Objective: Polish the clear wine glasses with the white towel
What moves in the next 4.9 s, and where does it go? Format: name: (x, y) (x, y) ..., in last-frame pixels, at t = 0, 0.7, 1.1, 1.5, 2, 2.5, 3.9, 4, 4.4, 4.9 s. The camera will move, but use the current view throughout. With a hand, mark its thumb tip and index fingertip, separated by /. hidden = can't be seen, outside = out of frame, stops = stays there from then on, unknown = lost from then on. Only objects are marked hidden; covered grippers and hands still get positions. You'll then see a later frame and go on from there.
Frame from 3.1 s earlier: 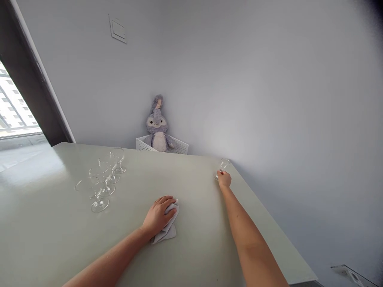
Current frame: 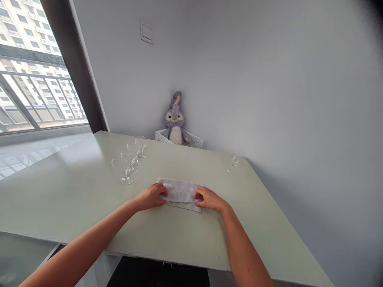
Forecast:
white towel: (180, 194) (183, 194) (179, 190) (179, 193) (178, 193) (171, 197) (183, 186) (182, 187) (184, 188) (186, 192)
clear wine glass: (121, 170) (121, 170) (121, 170) (121, 170) (121, 170) (121, 170) (171, 177) (172, 178) (174, 181) (181, 179)
left hand: (165, 201)/(167, 198) (168, 196)/(168, 194) (168, 168)/(171, 169) (157, 194)/(160, 197) (147, 199)/(159, 200) (143, 191)/(150, 190) (176, 182)/(179, 171) (176, 184)/(179, 172) (175, 186)/(182, 175) (183, 186)/(189, 175)
right hand: (199, 204)/(195, 201) (201, 184)/(197, 183) (205, 179)/(203, 179) (199, 196)/(197, 198) (195, 196)/(195, 200) (175, 204)/(173, 201) (186, 186)/(181, 179) (184, 187)/(178, 184) (183, 187)/(177, 184) (190, 185)/(184, 187)

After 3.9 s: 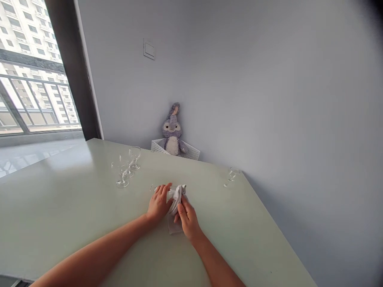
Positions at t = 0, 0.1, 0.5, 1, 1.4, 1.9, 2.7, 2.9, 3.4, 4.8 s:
white towel: (177, 204) (176, 205) (178, 207) (179, 211) (182, 217) (182, 219) (205, 191) (213, 186) (190, 200) (182, 204)
clear wine glass: (165, 192) (165, 193) (167, 196) (174, 195) (180, 195) (178, 195) (176, 189) (173, 186) (181, 203) (173, 198)
left hand: (170, 199)/(173, 186) (169, 200)/(173, 187) (168, 203)/(177, 191) (177, 203)/(184, 191) (176, 200)/(184, 190) (175, 200)/(177, 195) (175, 193)/(176, 196) (171, 190)/(170, 187) (174, 205)/(177, 204) (174, 193)/(175, 190)
right hand: (180, 204)/(174, 195) (177, 205)/(171, 201) (177, 206)/(170, 201) (184, 204)/(178, 205) (190, 199)/(184, 203) (187, 201)/(183, 201) (204, 196)/(200, 188) (205, 193)/(204, 185) (184, 199)/(182, 195) (177, 207)/(177, 206)

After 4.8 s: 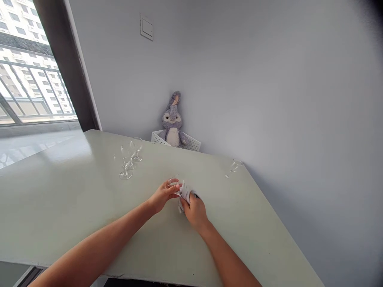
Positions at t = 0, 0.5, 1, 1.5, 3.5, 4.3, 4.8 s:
white towel: (187, 195) (176, 202) (161, 212) (159, 219) (169, 214) (163, 212) (190, 192)
clear wine glass: (178, 189) (167, 180) (160, 174) (181, 195) hidden (239, 177) (239, 177)
clear wine glass: (122, 164) (122, 164) (122, 164) (122, 164) (122, 164) (118, 166) (144, 165)
left hand: (179, 185)/(180, 182) (167, 172)/(166, 173) (157, 166)/(163, 168) (172, 179)/(183, 186) (177, 185)/(178, 186) (127, 159)/(104, 157) (150, 168)/(137, 158)
right hand: (182, 198)/(181, 197) (180, 209)/(172, 199) (180, 206)/(173, 209) (184, 197)/(177, 204) unknown

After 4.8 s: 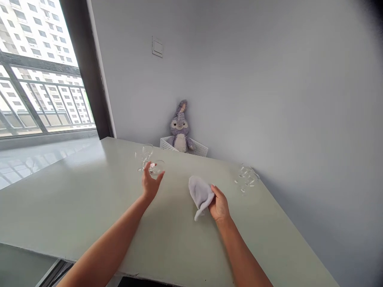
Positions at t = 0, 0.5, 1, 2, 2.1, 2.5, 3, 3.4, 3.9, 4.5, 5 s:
white towel: (200, 195) (189, 208) (191, 208) (186, 216) (184, 217) (194, 218) (193, 227) (198, 238) (227, 195) (207, 210) (204, 182)
clear wine glass: (156, 169) (174, 186) (178, 186) (181, 190) (181, 191) (187, 188) (192, 199) (192, 219) (191, 205) (201, 211) (202, 178)
left hand: (161, 171)/(149, 162) (184, 189)/(183, 177) (184, 189)/(182, 177) (184, 193)/(189, 184) (184, 193)/(191, 186) (186, 192)/(195, 185) (189, 204)/(195, 192) (189, 229)/(187, 221) (189, 204)/(196, 215) (194, 218)/(199, 206) (197, 190)/(196, 174)
right hand: (211, 185)/(210, 188) (188, 198)/(187, 188) (196, 193)/(192, 189) (185, 203)/(181, 199) (184, 203)/(181, 201) (194, 197)/(189, 193) (197, 211)/(191, 203) (198, 239)/(188, 233) (226, 204)/(212, 194) (203, 196)/(199, 203) (200, 183)/(200, 180)

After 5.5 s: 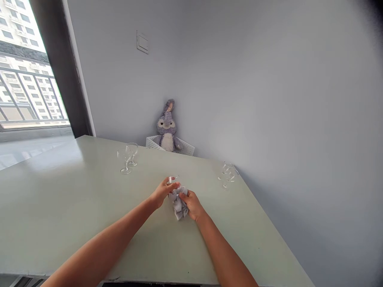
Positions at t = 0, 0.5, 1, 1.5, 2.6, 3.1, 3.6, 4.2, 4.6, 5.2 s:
white towel: (180, 204) (171, 195) (176, 204) (178, 212) (181, 215) (182, 214) (177, 210) (183, 197) (195, 190) (178, 212)
clear wine glass: (174, 185) (164, 182) (167, 176) (174, 184) (216, 173) stops
clear wine glass: (124, 162) (124, 162) (124, 162) (124, 162) (124, 162) (124, 162) (124, 162) (133, 160) (170, 179) (175, 191)
left hand: (179, 182)/(177, 179) (168, 175)/(163, 174) (167, 174)/(162, 169) (178, 191)/(168, 173) (183, 207)/(186, 197) (184, 203)/(184, 192) (140, 167)/(128, 165) (142, 165)/(134, 160) (173, 184)/(170, 171) (172, 194)/(179, 182)
right hand: (179, 192)/(176, 194) (166, 209)/(163, 200) (177, 195)/(177, 192) (182, 194)/(183, 188) (212, 174)/(211, 176) (212, 176)/(212, 176) (174, 198)/(182, 203) (191, 186)/(186, 190) (198, 187)/(198, 190) (178, 196)/(175, 197)

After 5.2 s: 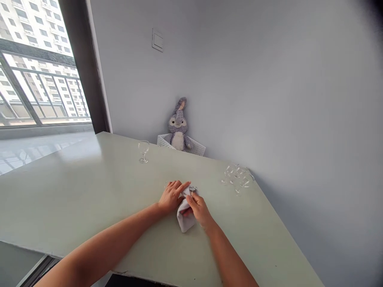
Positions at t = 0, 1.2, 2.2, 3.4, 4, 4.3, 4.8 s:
white towel: (186, 214) (181, 215) (188, 196) (203, 189) (190, 208) (190, 205) (186, 191)
clear wine glass: (184, 191) (181, 194) (176, 202) (196, 188) (196, 185) (189, 188) (178, 186)
left hand: (181, 194)/(189, 183) (177, 199)/(180, 189) (175, 203)/(173, 209) (191, 191)/(194, 179) (198, 186)/(196, 179) (194, 188)/(192, 185) (183, 179)/(178, 178)
right hand: (187, 197)/(183, 198) (191, 198)/(187, 196) (186, 206)/(179, 205) (208, 187)/(200, 185) (197, 191)/(190, 193) (190, 195)/(190, 201) (188, 201)/(183, 191)

